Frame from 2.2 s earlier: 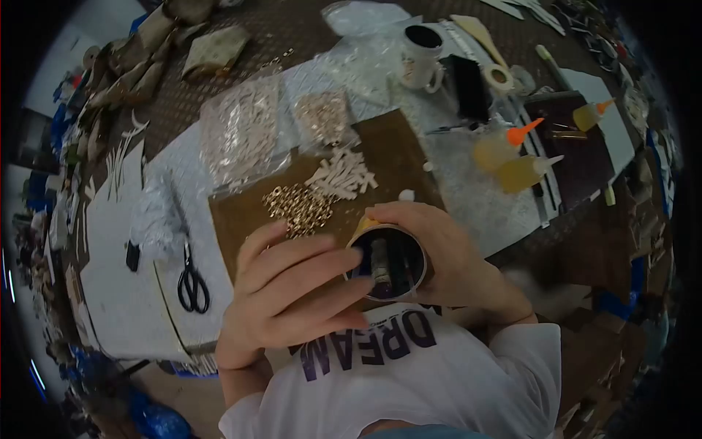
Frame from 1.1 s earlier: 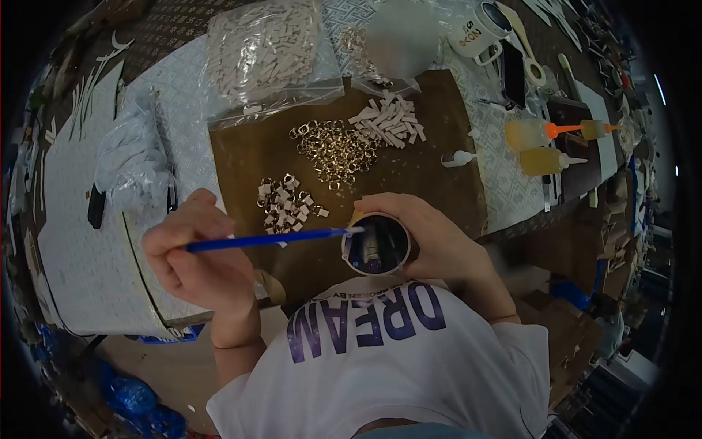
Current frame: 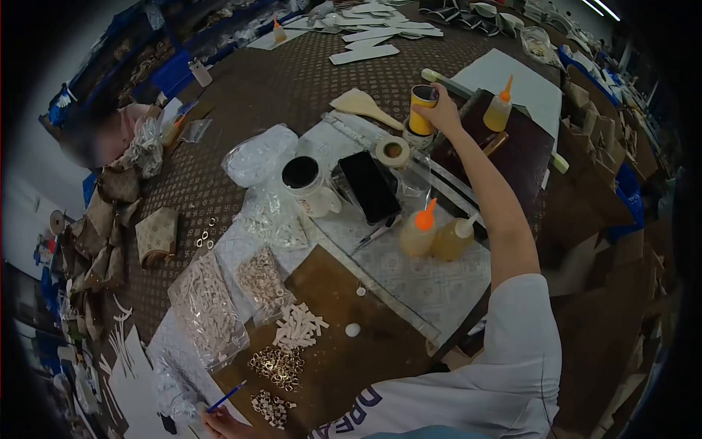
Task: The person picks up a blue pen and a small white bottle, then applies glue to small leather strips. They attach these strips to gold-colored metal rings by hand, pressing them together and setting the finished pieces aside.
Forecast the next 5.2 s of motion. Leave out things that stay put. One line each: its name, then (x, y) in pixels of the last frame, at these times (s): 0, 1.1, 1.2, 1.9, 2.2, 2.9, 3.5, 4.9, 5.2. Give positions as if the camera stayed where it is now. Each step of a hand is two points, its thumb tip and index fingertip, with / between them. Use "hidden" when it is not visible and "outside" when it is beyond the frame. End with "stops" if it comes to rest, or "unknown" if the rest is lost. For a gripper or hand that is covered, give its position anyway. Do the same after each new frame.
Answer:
blue pen: (226, 397) (279, 392) (267, 396) (244, 418) (255, 405) (410, 289) (384, 255) stops
left hand: (204, 405)/(210, 400) (257, 409)/(254, 401) (257, 417)/(254, 413) (246, 421)/(250, 422) (245, 411)/(260, 423) (336, 402)/(342, 410) (405, 366)/(404, 372) stops
right hand: (412, 107)/(432, 86) (276, 390)/(278, 397) (264, 391)/(269, 397) (234, 423)/(242, 419) (250, 399)/(244, 397) (384, 277)/(385, 275) (364, 246)/(374, 253) (367, 242)/(376, 253) (366, 244)/(379, 255)

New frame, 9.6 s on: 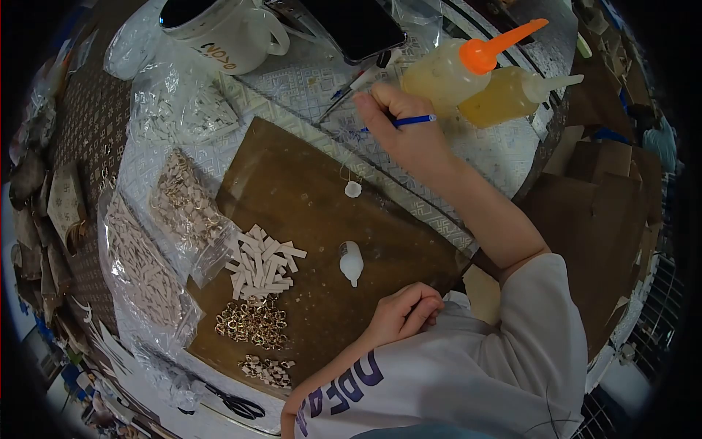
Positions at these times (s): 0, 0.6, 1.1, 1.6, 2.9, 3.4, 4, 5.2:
blue pen: (398, 123) (399, 121) (414, 122) (398, 116) (414, 123) (387, 142) (294, 123) (338, 108)
right hand: (356, 103)/(383, 119) (360, 101)/(384, 117) (374, 90)/(388, 115) (358, 103)/(363, 110) (366, 93)/(371, 115) (337, 121)/(344, 142) (246, 126)/(278, 125) (276, 94)/(295, 99)

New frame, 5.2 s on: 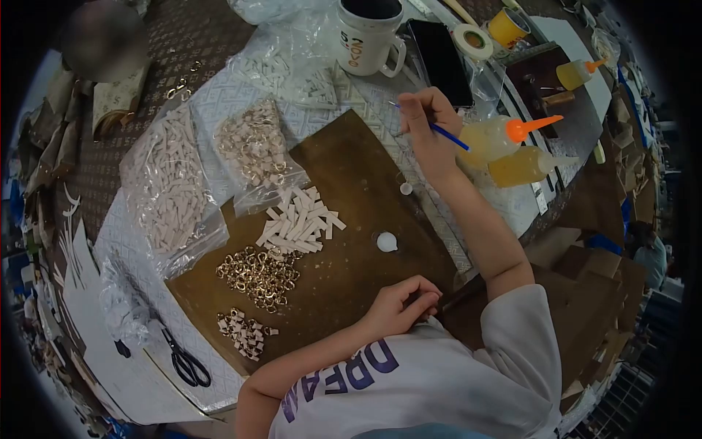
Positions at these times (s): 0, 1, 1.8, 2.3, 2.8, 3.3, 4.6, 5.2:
blue pen: (431, 126) (477, 292) (471, 291) (463, 293) (485, 276) (468, 258) (396, 136) hidden
left hand: (433, 298)/(437, 297) (420, 283)/(426, 279) (416, 278)/(422, 279) (411, 276)/(419, 282) (404, 275)/(426, 282) (401, 272)/(423, 281) stops
right hand: (401, 98)/(405, 109) (466, 271)/(452, 271) (451, 275)/(443, 271) (443, 277)/(436, 272) (489, 247)/(469, 251) (449, 226)/(448, 199) (409, 134)/(408, 124) (476, 76)/(478, 74)

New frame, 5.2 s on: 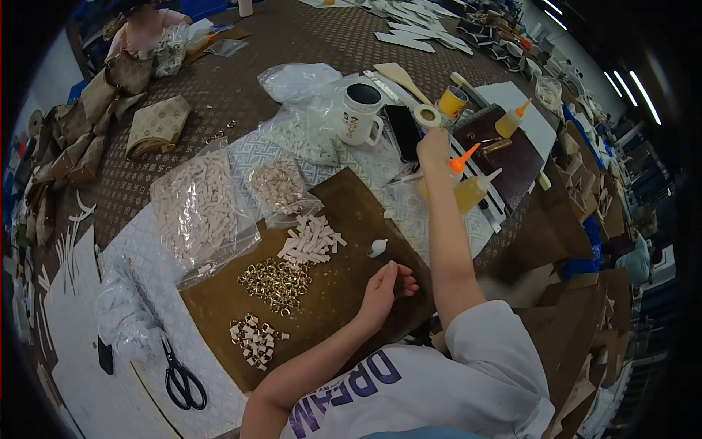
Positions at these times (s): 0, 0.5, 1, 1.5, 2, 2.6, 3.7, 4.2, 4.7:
bunch of gold rings with leather tabs: (257, 340) (257, 340) (257, 340) (257, 340) (256, 334) (249, 329) (250, 324) hidden hidden
left hand: (392, 263)/(409, 274) (393, 262)/(409, 273) (408, 278)/(412, 293) (348, 344)/(346, 340) (265, 341)/(248, 323) (280, 329)/(271, 318) (264, 324)/(256, 317) (251, 325)/(243, 324) (260, 334)/(253, 339)
right hand: (428, 138)/(430, 137) (423, 135)/(423, 128) (435, 273)/(427, 271) (350, 309)/(344, 302) (295, 259)/(294, 254) (301, 255)/(296, 246) (295, 251)/(294, 246) (290, 259)/(280, 250) (268, 318)/(257, 321)

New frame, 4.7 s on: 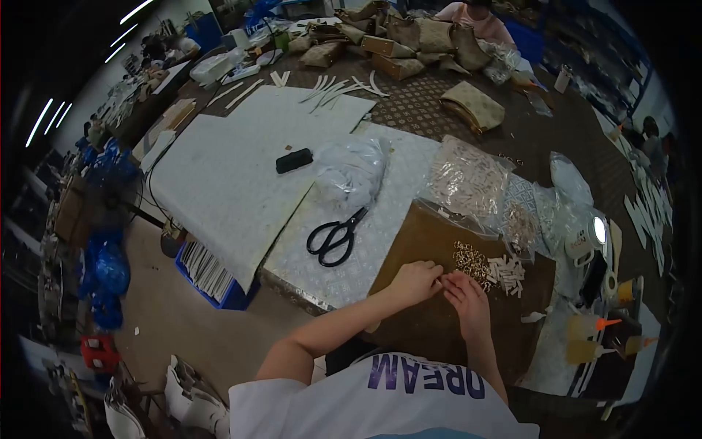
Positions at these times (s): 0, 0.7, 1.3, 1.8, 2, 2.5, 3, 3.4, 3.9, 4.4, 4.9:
bunch of gold rings with leather tabs: hidden (429, 288) (457, 299) (444, 302) (444, 303) (438, 306) (453, 301) (465, 297) (510, 270) (517, 229) (521, 213)
small clear bag of finished ring pieces: (520, 229) (520, 229) (520, 229) (520, 229) (520, 229) (520, 229) (520, 229) (520, 229) (520, 229) (528, 223) (532, 216)
left hand: (442, 279)/(433, 277) (472, 290)/(470, 288) (436, 281)/(436, 268) (428, 273)/(421, 270) (432, 278)/(425, 275) (434, 268)/(422, 274) (481, 306)/(482, 299) (491, 272)/(493, 271) (516, 256)/(525, 246) (526, 229)/(536, 221) (525, 215)/(536, 208)
right hand: (467, 276)/(456, 271) (466, 287)/(451, 277) (471, 278)/(469, 274) (457, 281)/(448, 275) (460, 285)/(455, 283) (456, 292)/(449, 288) (463, 290)/(459, 284) (485, 285)/(483, 280) (528, 261)/(526, 256) (535, 235)/(529, 231) (537, 212)/(532, 211)

